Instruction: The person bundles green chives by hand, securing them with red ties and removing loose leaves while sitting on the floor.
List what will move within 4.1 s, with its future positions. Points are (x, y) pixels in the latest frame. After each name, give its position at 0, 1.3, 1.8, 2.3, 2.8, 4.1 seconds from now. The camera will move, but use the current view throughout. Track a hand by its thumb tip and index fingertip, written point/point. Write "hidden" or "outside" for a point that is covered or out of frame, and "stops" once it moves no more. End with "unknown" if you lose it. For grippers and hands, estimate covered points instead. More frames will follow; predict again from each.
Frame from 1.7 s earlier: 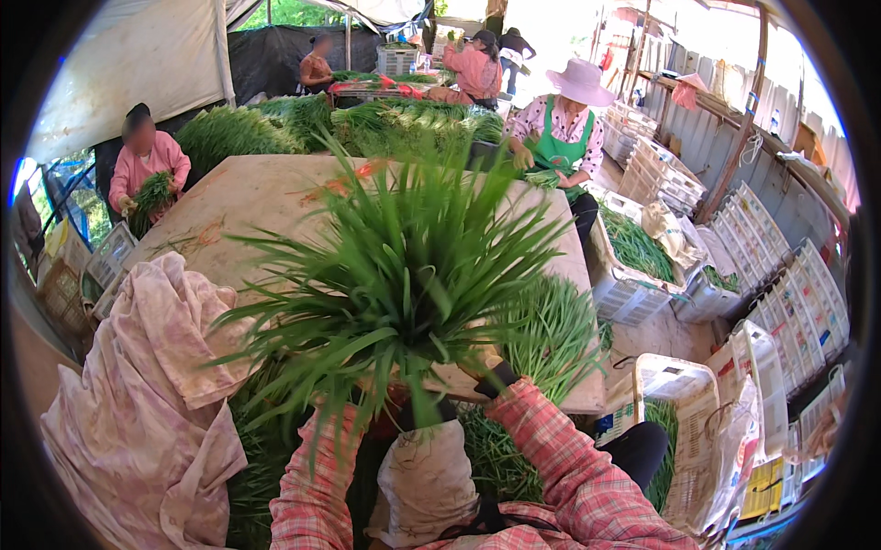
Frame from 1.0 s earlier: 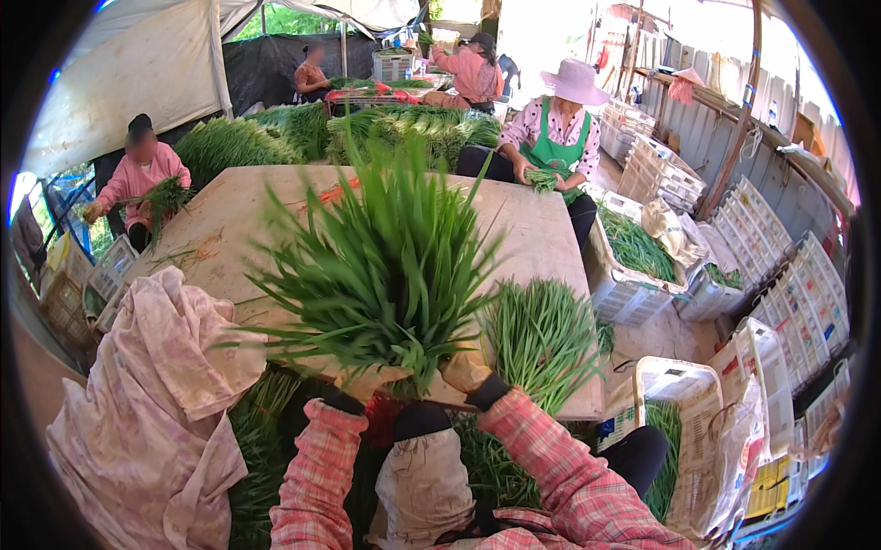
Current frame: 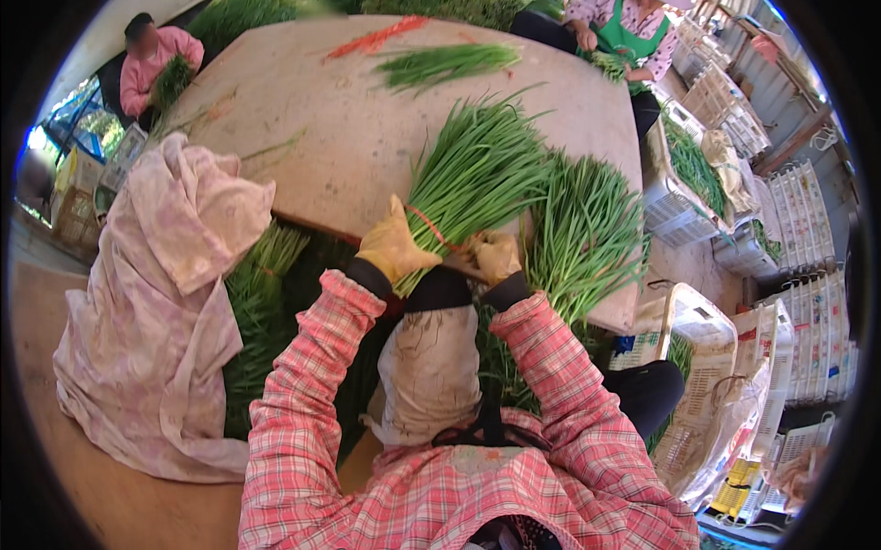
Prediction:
bundle of green chives: (468, 186) (474, 202) (484, 204) (482, 203) (485, 197) (490, 187)
red plastic tie: (428, 225) (451, 231) (463, 228) (460, 232) (448, 225) (442, 237)
left hand: (435, 257)/(394, 198) (436, 228)/(421, 217) (433, 212)/(444, 215) (429, 222)/(427, 218) (443, 227)/(431, 224) (443, 269)/(411, 197)
right hand: (470, 239)/(468, 247) (472, 258)/(470, 249) (481, 264)/(478, 255) (478, 269)/(476, 258) (473, 261)/(469, 236) (461, 246)/(454, 243)

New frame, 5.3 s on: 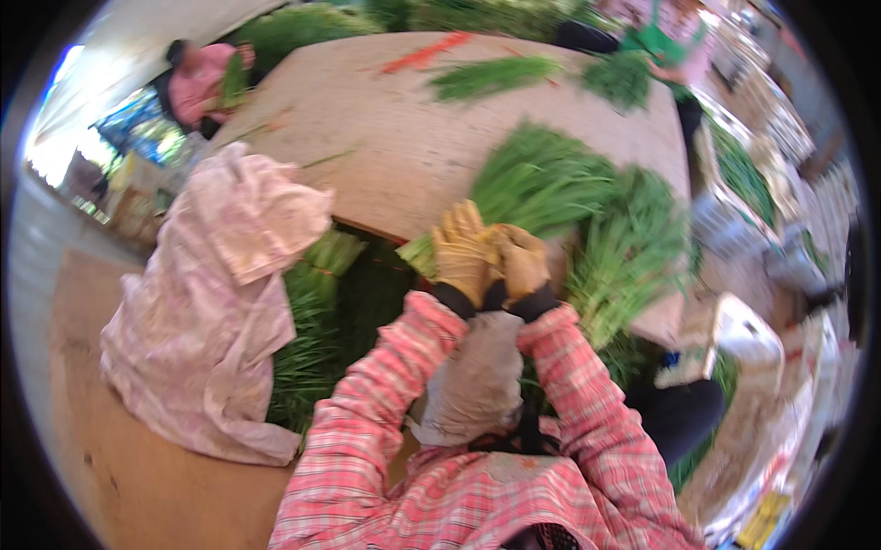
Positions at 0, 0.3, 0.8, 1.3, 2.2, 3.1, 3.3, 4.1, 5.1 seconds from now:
red plastic tie: (483, 247) (482, 248) (476, 236) (474, 233) (484, 252) (487, 256) (490, 254) (475, 227) (490, 254)
left hand: (487, 236)/(466, 199) (473, 239)/(446, 196) (451, 281)/(420, 217) (471, 259)/(442, 191) (482, 263)/(458, 206) (466, 243)/(465, 210) (477, 247)/(463, 206) (409, 278)/(398, 218) (481, 254)/(459, 197)
right hand: (495, 235)/(486, 231) (492, 272)/(489, 279) (510, 290)/(512, 281) (558, 159)/(558, 156) (541, 178)/(539, 173) (501, 166)/(501, 166) (557, 154)/(554, 154) (501, 256)/(495, 261) (488, 268)/(492, 275)

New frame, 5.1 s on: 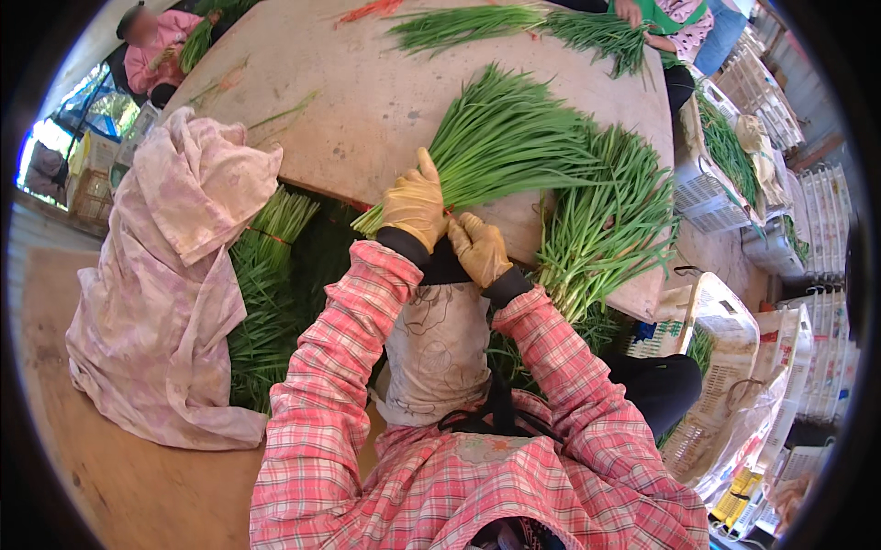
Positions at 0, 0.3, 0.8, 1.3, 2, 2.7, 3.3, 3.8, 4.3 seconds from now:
bundle of green chives: (489, 151) (483, 146) (479, 149) (483, 148) (485, 148) (487, 150) (496, 163) (524, 186) (510, 278)
red plastic tie: (449, 214) (436, 200) (447, 221) (454, 230) (457, 233) (461, 232) (441, 242) (419, 306) hidden
left hand: (439, 214)/(414, 151) (443, 212)/(403, 144) (447, 214)/(410, 185) (452, 216)/(417, 188) (454, 217)/(416, 184) (452, 213)/(429, 198) (441, 232)/(424, 187) (406, 274)/(376, 200) (419, 338)/(391, 290)
right hand: (447, 230)/(452, 238) (487, 229)/(474, 223) (482, 231)/(473, 230) (483, 235)/(475, 233) (491, 243)/(480, 254) (498, 245)/(487, 247) (480, 245)/(474, 235) (511, 224)/(521, 195) (673, 284)/(672, 275)

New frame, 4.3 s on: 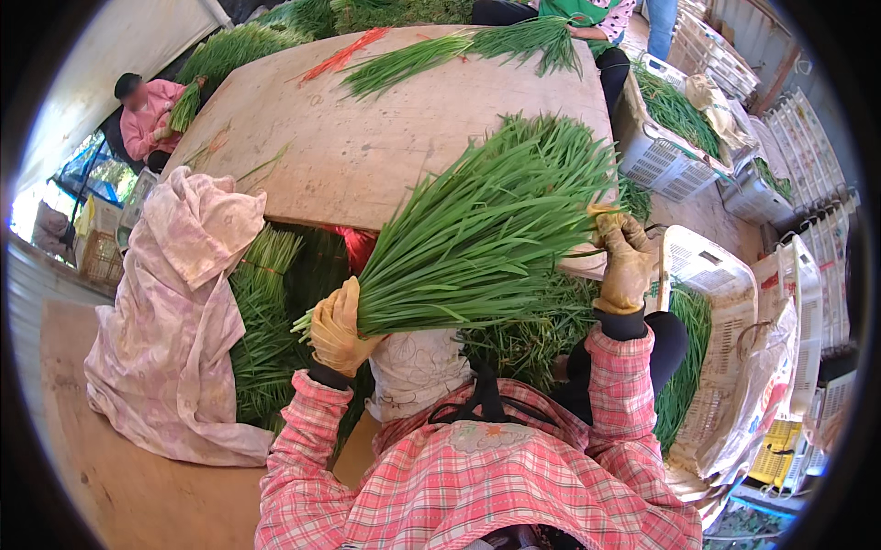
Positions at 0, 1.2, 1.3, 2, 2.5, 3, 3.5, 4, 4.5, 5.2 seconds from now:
bundle of green chives: (447, 254) (443, 261) (433, 258) (436, 267) (432, 267) (432, 275) (438, 271) (443, 271) (449, 273) (456, 283)
left hand: (387, 327)/(351, 280) (382, 332)/(343, 288) (379, 339)/(335, 292) (379, 333)/(336, 291) (374, 331)/(336, 292) (372, 331)/(336, 294) (371, 331)/(336, 293) (367, 328)/(334, 296) stops
right hand: (600, 222)/(597, 215) (571, 254)/(567, 246) (600, 253)/(597, 247) (511, 265)/(517, 265) (477, 243)/(488, 241) (482, 244)/(492, 231) (485, 328)/(497, 287) (551, 269)/(561, 262) (591, 271)/(591, 274) (598, 214)/(590, 213)

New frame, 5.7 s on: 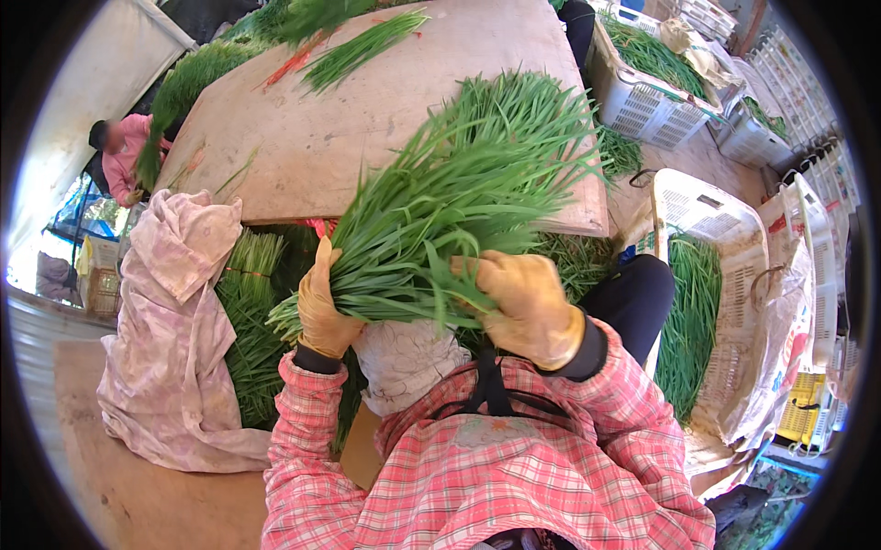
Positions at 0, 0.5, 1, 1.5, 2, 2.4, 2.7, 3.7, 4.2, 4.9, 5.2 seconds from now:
bundle of green chives: (420, 241) (393, 200) (358, 209) (372, 212) (382, 212) (388, 215) (388, 202) (404, 219) (323, 222) (360, 249) (355, 263)
red plastic tie: hidden hidden (373, 357) (361, 355) (360, 353) (357, 356) (352, 350) (359, 355) (327, 332) (379, 345) (389, 332)
left hand: (375, 294)/(328, 238) (335, 250)/(329, 235) (317, 252)/(322, 235) (314, 251)/(324, 234) (326, 247)/(333, 229) (330, 245)/(336, 230) (334, 245)/(338, 229) (347, 250)/(347, 230) (283, 247)/(303, 234) (331, 269)/(361, 240) (342, 270)/(361, 238)
right hand: (472, 293)/(468, 264) (502, 272)/(503, 251) (466, 242)/(463, 231) (497, 224)/(495, 214) (476, 171)/(484, 161) (529, 174)/(537, 155) (425, 246)/(426, 228) (417, 149)/(424, 145) (495, 266)/(489, 254) (392, 293)/(400, 233) (374, 277)/(384, 219)

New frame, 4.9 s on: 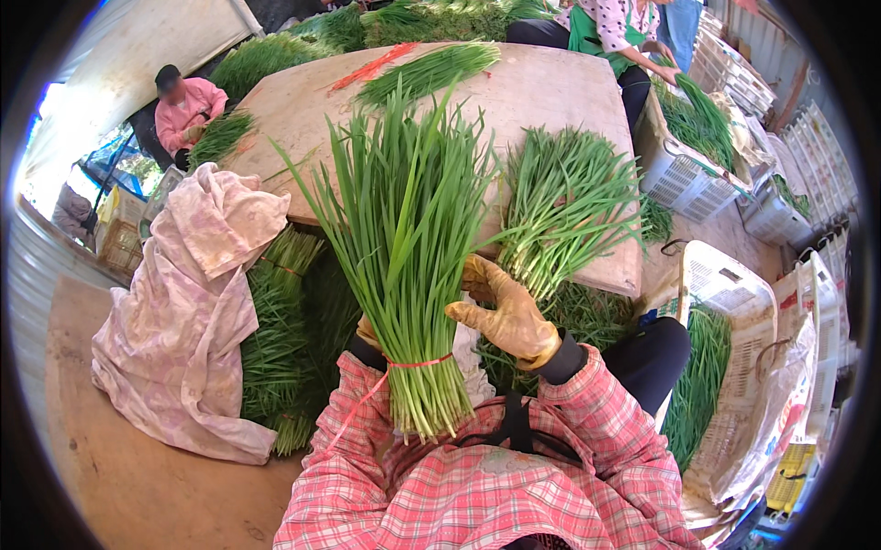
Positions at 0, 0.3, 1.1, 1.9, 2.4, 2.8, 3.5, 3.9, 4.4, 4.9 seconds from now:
bundle of green chives: (409, 268) (403, 280) (406, 242) (246, 309) (331, 367) (352, 359) (356, 344) stops
red plastic tie: (417, 363) (428, 352) (441, 297) (284, 364) hidden hidden hidden hidden hidden hidden
left hand: (385, 281)/(418, 260) (396, 284)/(418, 258) (363, 258)/(388, 237) (208, 313)/(214, 301) (321, 401)/(304, 379) (331, 404)/(321, 398) (344, 410)/(322, 378) (336, 391)/(327, 372) (379, 272)/(370, 264) (356, 279)/(372, 283)
right hand: (449, 315)/(459, 260) (433, 297)/(447, 244) (489, 343)/(496, 304) (557, 321)/(552, 313) (581, 339)/(576, 339) (565, 357)/(563, 356) (560, 369)/(557, 366) (542, 367)/(540, 362) (539, 371)/(537, 364) (540, 360)/(534, 355)

